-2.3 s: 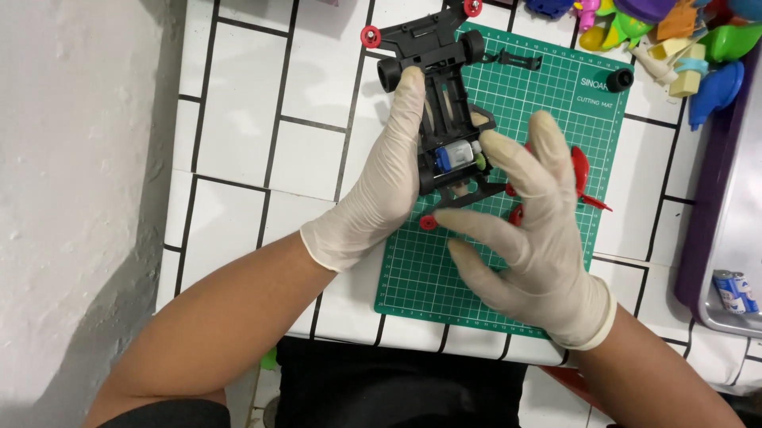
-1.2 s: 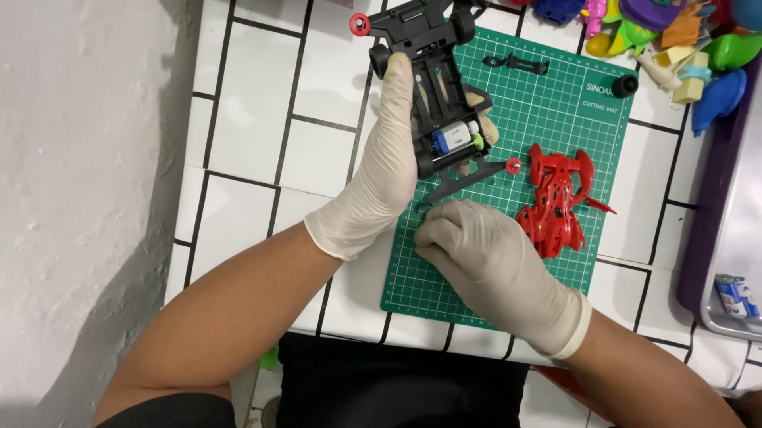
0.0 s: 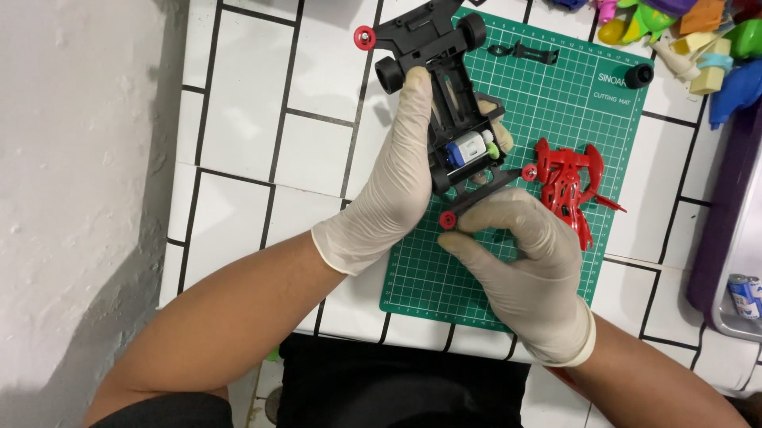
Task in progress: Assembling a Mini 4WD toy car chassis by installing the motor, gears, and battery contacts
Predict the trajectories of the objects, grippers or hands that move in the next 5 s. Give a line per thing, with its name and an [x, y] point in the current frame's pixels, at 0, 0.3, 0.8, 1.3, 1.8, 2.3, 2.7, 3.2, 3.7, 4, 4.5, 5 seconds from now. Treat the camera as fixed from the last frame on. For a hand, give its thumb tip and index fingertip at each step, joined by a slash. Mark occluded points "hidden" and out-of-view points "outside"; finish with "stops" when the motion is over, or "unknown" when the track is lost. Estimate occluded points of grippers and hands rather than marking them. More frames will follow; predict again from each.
black toy car chassis with motor and red rollers: [452, 109] [447, 105] [450, 104] [450, 101] [453, 104] [488, 97] [514, 93] stops
tiny silver screw: hidden hidden hidden hidden hidden [598, 151] [558, 189] hidden hidden hidden hidden hidden
left hand: [406, 79]/[496, 113] [408, 69]/[499, 106] [406, 64]/[500, 108] [388, 65]/[498, 111] [397, 68]/[499, 117] [437, 57]/[535, 102] [484, 60]/[555, 111] [487, 57]/[549, 115] [487, 61]/[545, 108] [491, 62]/[545, 110] stops
right hand: [439, 234]/[466, 229] [436, 235]/[461, 230] [525, 221]/[549, 214] [501, 184]/[516, 180] [502, 178]/[514, 170] [603, 143]/[611, 157] [560, 169]/[570, 182] [507, 193]/[512, 199] [503, 185]/[507, 198] [499, 185]/[503, 199] [493, 192]/[506, 198] [493, 194]/[508, 197]

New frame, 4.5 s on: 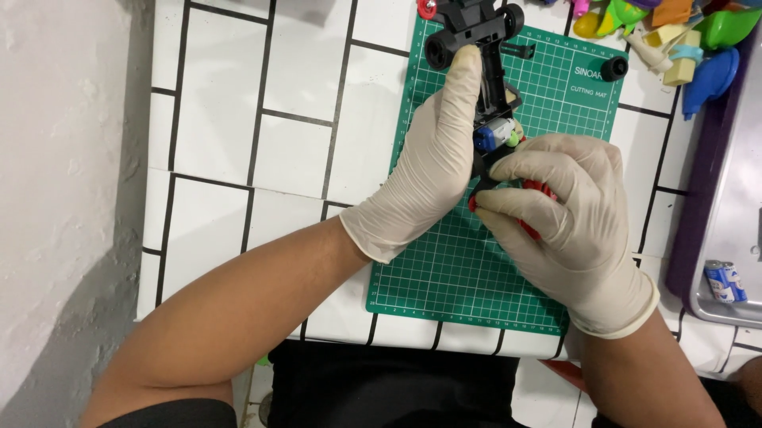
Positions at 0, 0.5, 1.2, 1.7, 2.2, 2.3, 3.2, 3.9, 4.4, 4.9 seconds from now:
black toy car chassis with motor and red rollers: [488, 90] [490, 91] [490, 93] [491, 95] [489, 93] [491, 93] [500, 124] [510, 144] [583, 5] outside
tiny silver screw: hidden hidden hidden hidden hidden hidden [439, 229] [440, 233] [548, 159] [609, 100]
left hand: [463, 61]/[520, 107] [466, 57]/[521, 110] [464, 56]/[525, 109] [466, 56]/[523, 115] [462, 52]/[525, 110] [463, 52]/[525, 115] [468, 67]/[540, 149] [507, 106]/[541, 140] outside outside
right hand: [474, 189]/[486, 195] [473, 191]/[488, 194] [469, 195]/[483, 199] [476, 198]/[490, 200] [480, 188]/[486, 200] [479, 187]/[485, 200] [600, 144]/[587, 92] [537, 149]/[532, 135] [442, 298]/[479, 301] [476, 286]/[479, 311]

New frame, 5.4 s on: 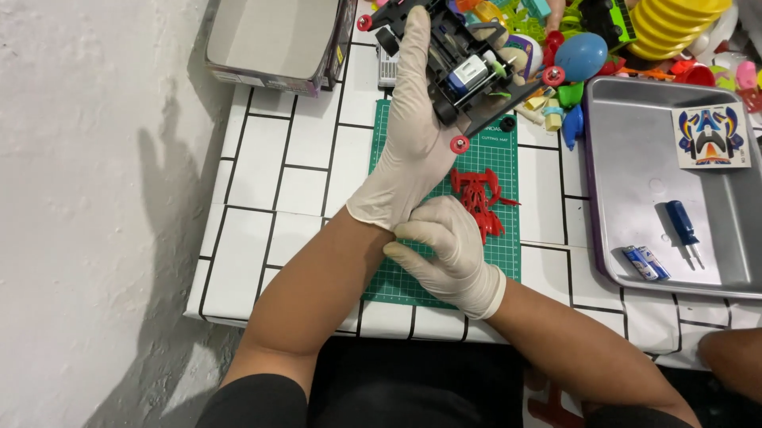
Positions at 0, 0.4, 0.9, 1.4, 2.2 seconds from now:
black toy car chassis with motor and red rollers: [455, 53] [485, 69] [471, 77] [401, 111] [415, 151]
tiny silver screw: [460, 144] [486, 172] [471, 171] [390, 189] [400, 215]
left hand: [410, 39]/[424, 8] [439, 36]/[536, 43] [437, 48]/[478, 26] [380, 84]/[432, 116] [428, 141]/[429, 164]
right hand: [387, 241]/[401, 228] [410, 237]/[378, 188] [398, 243]/[367, 189] [483, 132]/[479, 102] [469, 153]/[463, 146]

